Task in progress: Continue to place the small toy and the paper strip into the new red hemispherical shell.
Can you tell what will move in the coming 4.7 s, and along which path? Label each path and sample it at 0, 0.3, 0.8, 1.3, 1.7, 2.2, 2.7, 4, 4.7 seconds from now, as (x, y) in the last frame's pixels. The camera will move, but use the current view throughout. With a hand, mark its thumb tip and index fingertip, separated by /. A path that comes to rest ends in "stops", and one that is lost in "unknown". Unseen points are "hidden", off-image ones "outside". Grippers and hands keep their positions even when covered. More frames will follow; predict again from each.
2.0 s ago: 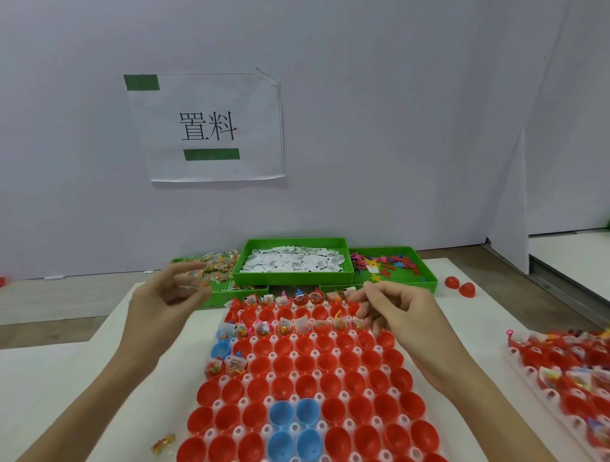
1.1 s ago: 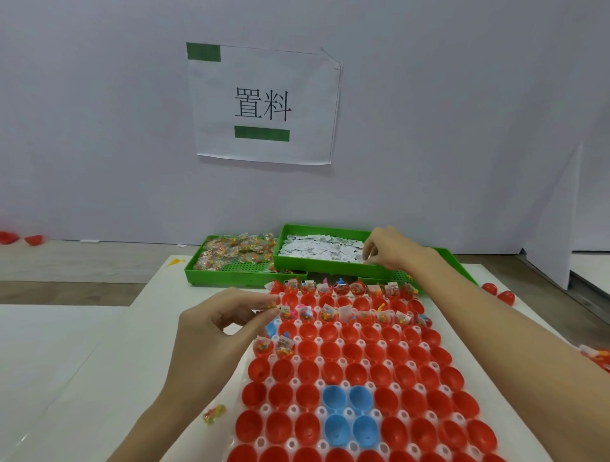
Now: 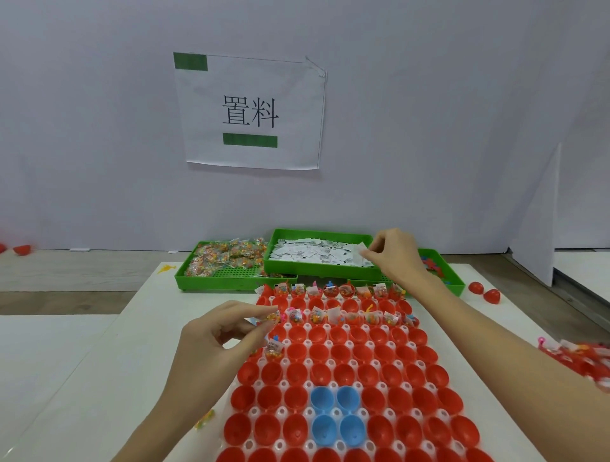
clear packet of colorful pieces: (274, 316) (274, 317) (277, 326) (282, 328) (283, 329) (280, 328) (281, 330) (298, 327) (293, 354)
white paper strip: (360, 251) (365, 249) (363, 254) (302, 306) (307, 313) (278, 326) (278, 329) (297, 320) (297, 332)
small pink toy: hidden hidden hidden hidden hidden hidden (387, 258) (294, 316) hidden
left hand: (269, 328)/(276, 307) (272, 329)/(273, 306) (278, 333)/(277, 317) (279, 336)/(282, 323) (283, 340)/(282, 317) (279, 340)/(281, 326) (280, 340)/(282, 324) (276, 321)/(278, 321) (302, 377)/(306, 382)
right hand: (362, 248)/(369, 257) (370, 248)/(370, 250) (369, 251)/(367, 248) (308, 297)/(301, 294) (315, 304)/(304, 302) (397, 261)/(393, 256) (391, 259)/(392, 257) (296, 316)/(299, 312) (289, 351)/(294, 343)

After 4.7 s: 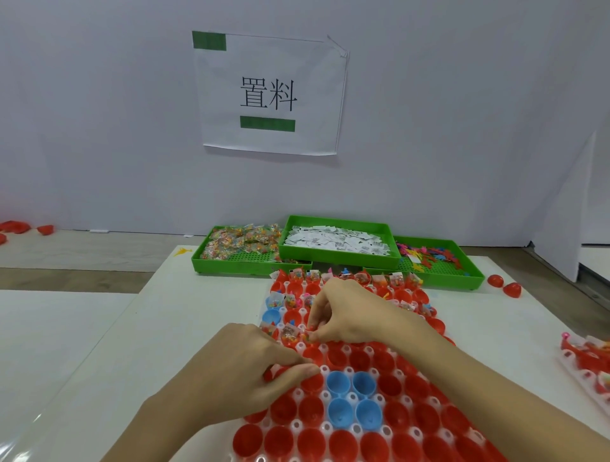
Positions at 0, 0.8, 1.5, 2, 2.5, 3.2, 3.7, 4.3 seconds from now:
white paper strip: (313, 316) (312, 329) stops
clear packet of colorful pieces: hidden hidden hidden (222, 248) (275, 273) (292, 298) stops
white paper strip: hidden hidden hidden hidden hidden hidden (361, 245) (374, 237)
left hand: (320, 359)/(322, 365) (318, 359)/(316, 367) (235, 257)/(237, 253) (205, 253)/(212, 250) (273, 284)/(273, 265) (288, 307)/(284, 290) (286, 312)/(294, 294) (291, 311)/(297, 289)
right hand: (305, 335)/(309, 327) (303, 303)/(307, 316) (413, 260)/(392, 274) (425, 258)/(404, 275) (426, 260)/(407, 274) (384, 241)/(375, 236) (361, 251)/(366, 247) (373, 235)/(376, 237)

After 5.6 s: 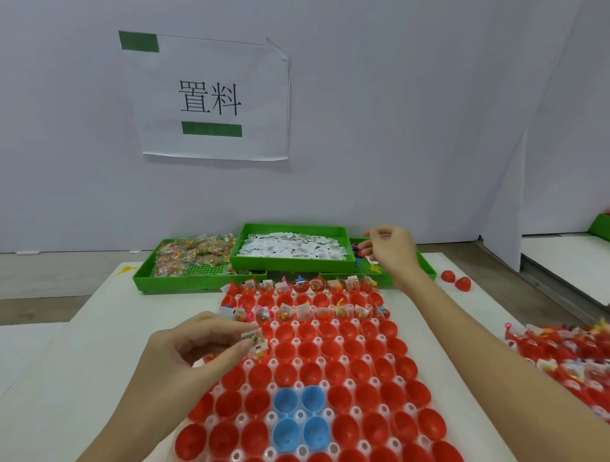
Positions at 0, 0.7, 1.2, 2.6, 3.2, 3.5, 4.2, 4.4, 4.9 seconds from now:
clear packet of colorful pieces: (257, 339) (248, 330) (264, 347) (278, 352) (284, 353) stops
white paper strip: (251, 333) (239, 327) (260, 340) (278, 349) (283, 350) stops
small blue toy: hidden hidden (276, 326) hidden hidden (288, 344) stops
clear packet of colorful pieces: hidden hidden hidden hidden hidden hidden hidden (177, 268) (163, 254)
left hand: (249, 351)/(255, 331) (239, 341)/(245, 323) (260, 357)/(258, 324) (288, 399)/(299, 385) (287, 404)/(301, 386) (277, 387)/(296, 371) (177, 257)/(173, 255) (178, 268)/(169, 269) (160, 255)/(158, 254)
right hand: (372, 235)/(364, 238) (367, 248)/(370, 252) (278, 333)/(277, 321) (272, 344)/(275, 344) (276, 336)/(274, 337) (314, 295)/(302, 308) (364, 295)/(342, 287) (366, 289)/(346, 287) (373, 288)/(356, 286)

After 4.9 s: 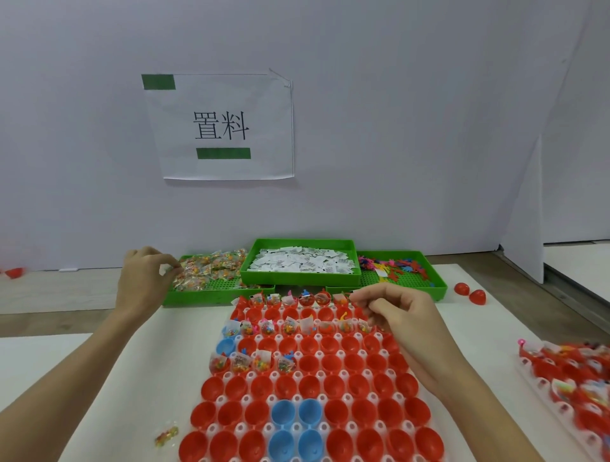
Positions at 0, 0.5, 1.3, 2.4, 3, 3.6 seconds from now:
clear packet of colorful pieces: (179, 270) (191, 269) (240, 340) (255, 346) (256, 353) (247, 343)
white paper strip: hidden hidden (329, 262) (262, 330) (257, 350) (245, 340)
left hand: (177, 271)/(175, 270) (189, 270)/(189, 273) (232, 342)/(231, 330) (245, 352)/(248, 342) (248, 359)/(252, 340) (238, 350)/(243, 334)
right hand: (372, 303)/(351, 300) (376, 305)/(353, 303) (326, 265)/(334, 263) (260, 334)/(258, 331) (276, 344)/(261, 342) (406, 279)/(395, 274)

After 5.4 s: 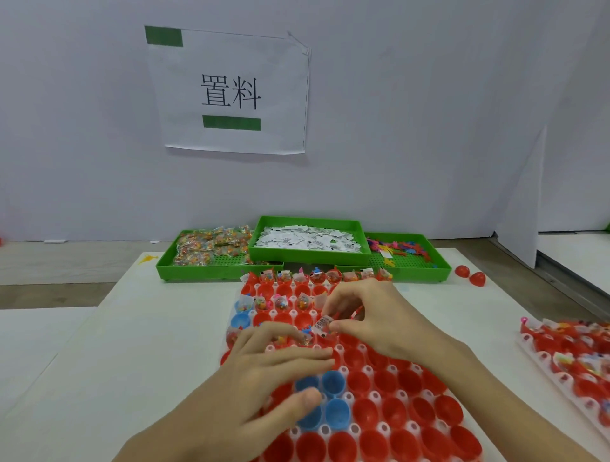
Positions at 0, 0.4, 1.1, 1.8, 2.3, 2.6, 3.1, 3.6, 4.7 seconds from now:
white paper strip: (324, 323) (321, 330) (322, 333) stops
clear packet of colorful pieces: hidden hidden hidden hidden hidden hidden (204, 258) (196, 247) (285, 319)
right hand: (327, 327)/(323, 316) (324, 330)/(320, 322) (319, 328)/(315, 328) (307, 323)/(326, 336) (391, 258)/(364, 286) (427, 240)/(402, 268) (436, 238)/(417, 267) (437, 239)/(417, 268) (360, 247)/(353, 246)

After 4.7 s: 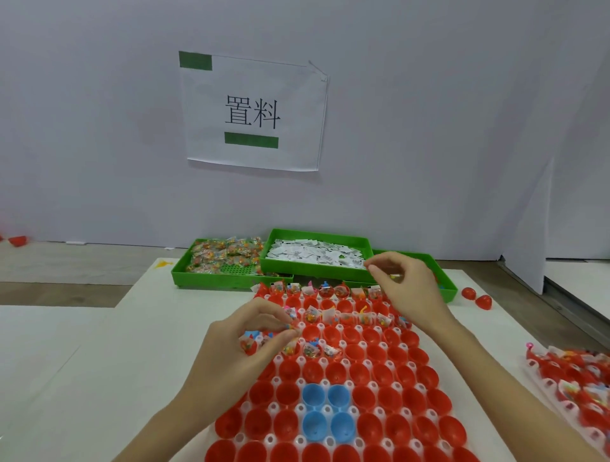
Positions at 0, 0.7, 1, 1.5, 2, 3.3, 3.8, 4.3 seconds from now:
clear packet of colorful pieces: (296, 330) (293, 330) (295, 331) (303, 348) (303, 348) (309, 353) (312, 353) (319, 358)
white paper strip: hidden (351, 248) (337, 267) (300, 344) (299, 349) (307, 354) (312, 351) (322, 356)
small red toy: hidden hidden hidden hidden hidden (393, 265) (314, 337) (317, 348)
left hand: (296, 335)/(288, 322) (297, 338)/(290, 325) (297, 336)/(290, 329) (303, 351)/(302, 336) (305, 350)/(305, 332) (312, 357)/(309, 330) (312, 360)/(310, 318) (325, 363)/(322, 326)
right hand: (370, 264)/(362, 263) (352, 253)/(348, 251) (344, 269)/(340, 265) (312, 349)/(304, 346) (396, 259)/(388, 269) (398, 265)/(390, 261) (321, 343)/(313, 333) (326, 362)/(319, 349)

